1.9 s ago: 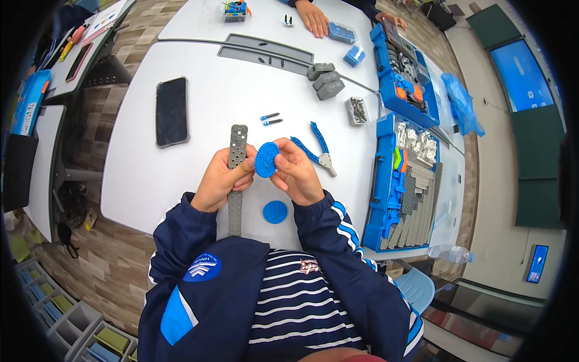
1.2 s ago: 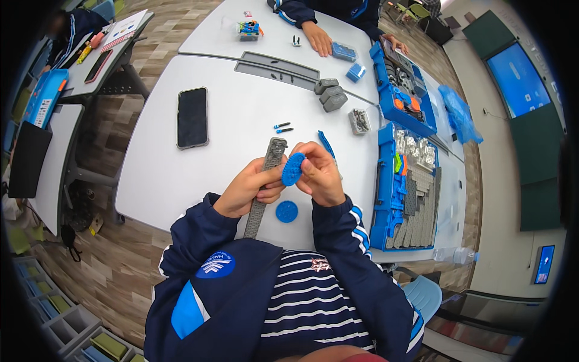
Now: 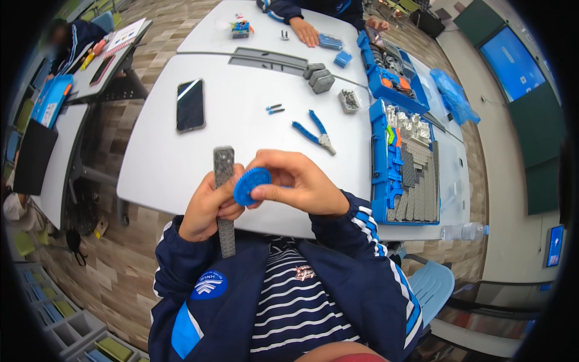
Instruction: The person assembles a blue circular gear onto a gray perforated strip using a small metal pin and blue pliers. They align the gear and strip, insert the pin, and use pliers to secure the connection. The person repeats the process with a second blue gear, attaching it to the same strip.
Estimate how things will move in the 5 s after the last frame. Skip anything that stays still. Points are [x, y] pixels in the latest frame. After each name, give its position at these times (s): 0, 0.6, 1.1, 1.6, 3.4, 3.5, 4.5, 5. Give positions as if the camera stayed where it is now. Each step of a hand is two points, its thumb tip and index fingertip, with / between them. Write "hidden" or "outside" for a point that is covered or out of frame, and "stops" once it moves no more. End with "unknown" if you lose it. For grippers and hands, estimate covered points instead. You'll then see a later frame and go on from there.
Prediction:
gray perforated strip: [224, 201] [275, 152] [269, 155] [266, 153] [289, 146] [289, 146] [279, 131] [280, 130]
blue circular gear: [252, 186] [297, 139] [291, 142] [287, 137] [341, 126] [341, 126] [330, 124] [334, 123]
left hand: [235, 173]/[243, 185] [292, 127]/[289, 139] [282, 141]/[285, 147] [279, 137]/[279, 144] [316, 123]/[318, 128] [315, 123]/[318, 129] [303, 122]/[299, 129] [304, 128]/[298, 123]
right hand: [256, 197]/[247, 183] [284, 139]/[297, 129] [279, 146]/[286, 131] [272, 148]/[285, 121] [327, 119]/[325, 114] [329, 119]/[325, 115] [312, 118]/[312, 116] [315, 117]/[315, 111]

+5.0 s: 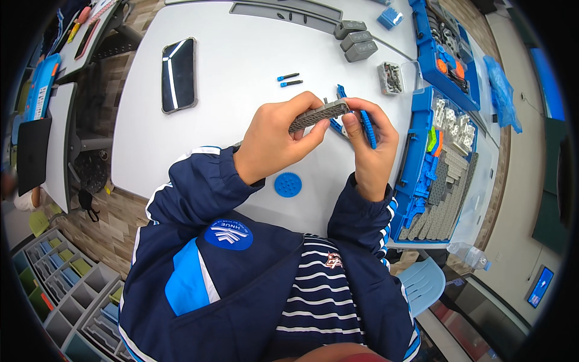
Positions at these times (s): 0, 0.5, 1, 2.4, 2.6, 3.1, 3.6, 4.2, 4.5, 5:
gray perforated strip: [291, 125] [288, 123] [271, 129] [283, 78] [268, 78] [243, 69] [237, 69] [235, 74] stops
blue circular gear: [368, 129] [363, 129] [361, 136] [375, 123] [357, 123] [337, 129] [314, 135] [314, 133] [314, 131] [337, 129]
small metal pin: hidden [337, 102] [333, 106] hidden hidden [302, 117] hidden hidden hidden [300, 114]
left hand: [325, 125]/[318, 115] [326, 124]/[312, 119] [321, 123]/[308, 122] [287, 116]/[298, 101] [278, 110]/[271, 87] [280, 105]/[270, 94] [282, 106]/[270, 97] [282, 109]/[274, 93] [284, 114]/[275, 98] [281, 104]/[273, 87]
right hand: [344, 114]/[344, 102] [339, 113]/[341, 104] [329, 121]/[340, 106] [354, 113]/[355, 101] [339, 115]/[338, 106] [309, 119]/[312, 111] [297, 120]/[301, 117] [297, 118]/[302, 117] [298, 119]/[303, 116] [306, 116]/[319, 112]

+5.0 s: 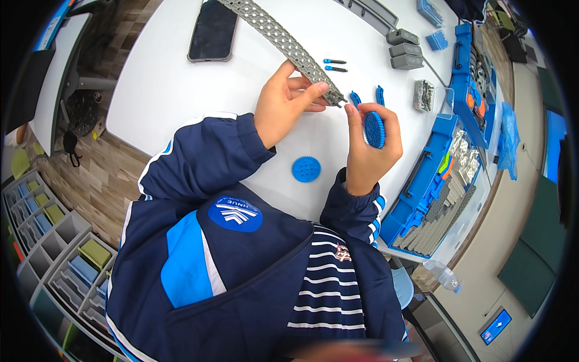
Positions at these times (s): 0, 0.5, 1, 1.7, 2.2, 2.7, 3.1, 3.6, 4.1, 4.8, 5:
gray perforated strip: [282, 41] [276, 36] [283, 40] [268, 64] [261, 69] [263, 69] [267, 64] [273, 56] [269, 58] [266, 63] [265, 64]
blue circular gear: [375, 129] [359, 124] [361, 117] [341, 100] [338, 96] [339, 96] [337, 97] [341, 95] [312, 90] [340, 96] [341, 97]
left hand: [326, 86]/[319, 67] [321, 82]/[316, 64] [322, 82]/[315, 62] [323, 88]/[328, 88] [318, 85]/[317, 81] [318, 87]/[311, 83] [318, 86]/[312, 83] [322, 87]/[322, 77] [316, 90]/[318, 78] [319, 86]/[325, 72] [319, 85]/[325, 70]
right hand: [347, 107]/[361, 107] [332, 109]/[347, 102] [380, 109]/[360, 81] [353, 105]/[351, 97] [341, 107]/[343, 108] [340, 106]/[339, 114] [340, 108]/[338, 114] [338, 107]/[330, 107] [321, 117]/[356, 91] [349, 105]/[349, 102] [350, 105]/[349, 106]

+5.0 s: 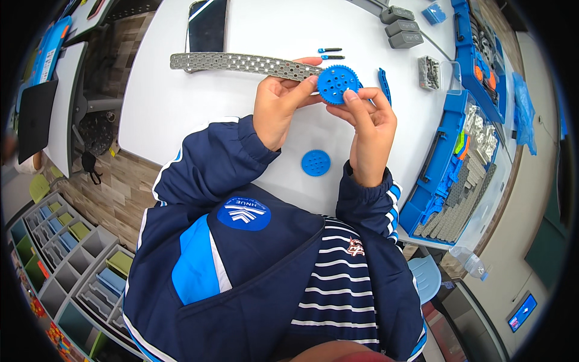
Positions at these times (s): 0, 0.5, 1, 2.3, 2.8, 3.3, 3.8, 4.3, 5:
left hand: [314, 77]/[319, 61] [312, 75]/[317, 61] [311, 74]/[318, 61] [321, 85]/[326, 70] [319, 85]/[330, 73] [318, 83]/[326, 72] [319, 87]/[324, 74] [317, 86]/[323, 73] [325, 92]/[332, 74]
right hand: [349, 92]/[349, 93] [349, 93]/[347, 95] [352, 90]/[345, 96] [348, 93]/[345, 102] [348, 96]/[346, 105] [346, 96]/[343, 104] [346, 97]/[344, 104] [343, 95]/[330, 87] [354, 97]/[347, 80]

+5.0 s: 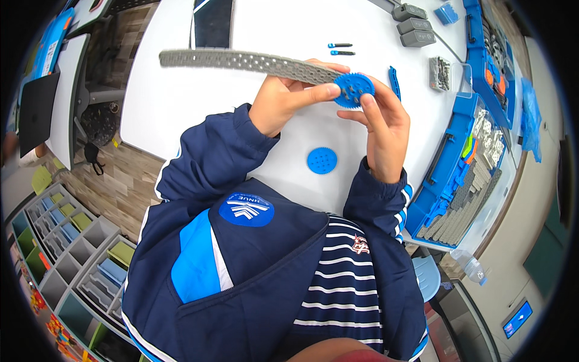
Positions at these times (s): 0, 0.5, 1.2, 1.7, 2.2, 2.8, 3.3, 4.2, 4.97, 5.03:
gray perforated strip: [261, 62] [243, 128] [245, 201] [259, 159] [260, 142] [253, 123] [266, 119] [248, 129] [250, 118] [253, 113]
blue circular gear: [353, 91] [367, 144] [379, 193] [378, 162] [380, 139] [371, 159] [366, 182] [350, 211] [361, 165] [363, 159]
left hand: [334, 89]/[342, 70] [336, 145]/[347, 114] [349, 192]/[344, 168] [360, 154]/[359, 137] [350, 141]/[359, 121] [341, 153]/[351, 135] [334, 168]/[345, 151] [327, 192]/[335, 176] [331, 147]/[345, 129] [331, 146]/[347, 124]
right hand: [364, 96]/[357, 78] [372, 138]/[376, 111] [364, 163]/[376, 162] [374, 144]/[387, 131] [381, 131]/[389, 110] [388, 155]/[382, 137] [368, 176]/[383, 160] [350, 198]/[371, 185] [360, 178]/[389, 155] [356, 172]/[386, 151]

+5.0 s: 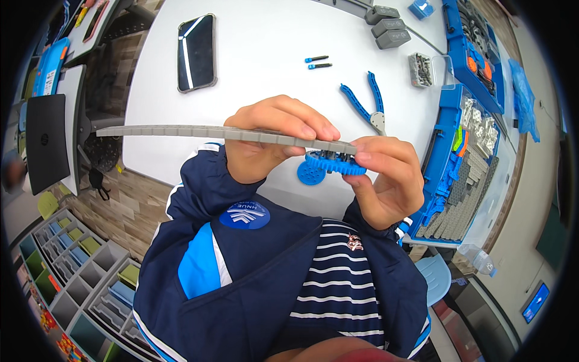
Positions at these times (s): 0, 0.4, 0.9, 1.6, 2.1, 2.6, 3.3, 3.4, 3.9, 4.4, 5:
gray perforated strip: [230, 133] [230, 123] [227, 117] [234, 105] [238, 96] [231, 128] [227, 138] [227, 138] [228, 149] [224, 139] [230, 114]
blue circular gear: [336, 164] [338, 142] [320, 134] [325, 113] [336, 120] [342, 132] [341, 141] [340, 136] [339, 143] [341, 145] [331, 137]
left hand: [302, 155]/[315, 133] [315, 135]/[323, 120] [301, 126]/[308, 115] [303, 107]/[310, 96] [316, 107]/[326, 98] [321, 131]/[334, 111] [317, 141]/[333, 117] [320, 141]/[336, 118] [321, 145]/[335, 122] [319, 143]/[334, 124] [312, 146]/[323, 115]
right hand: [334, 176]/[359, 153] [337, 153]/[354, 136] [321, 144]/[327, 126] [318, 132]/[332, 108] [326, 128]/[347, 113] [329, 140]/[351, 123] [325, 143]/[350, 133] [324, 142]/[349, 132] [315, 150]/[345, 133] [317, 147]/[346, 136] [330, 144]/[342, 108]

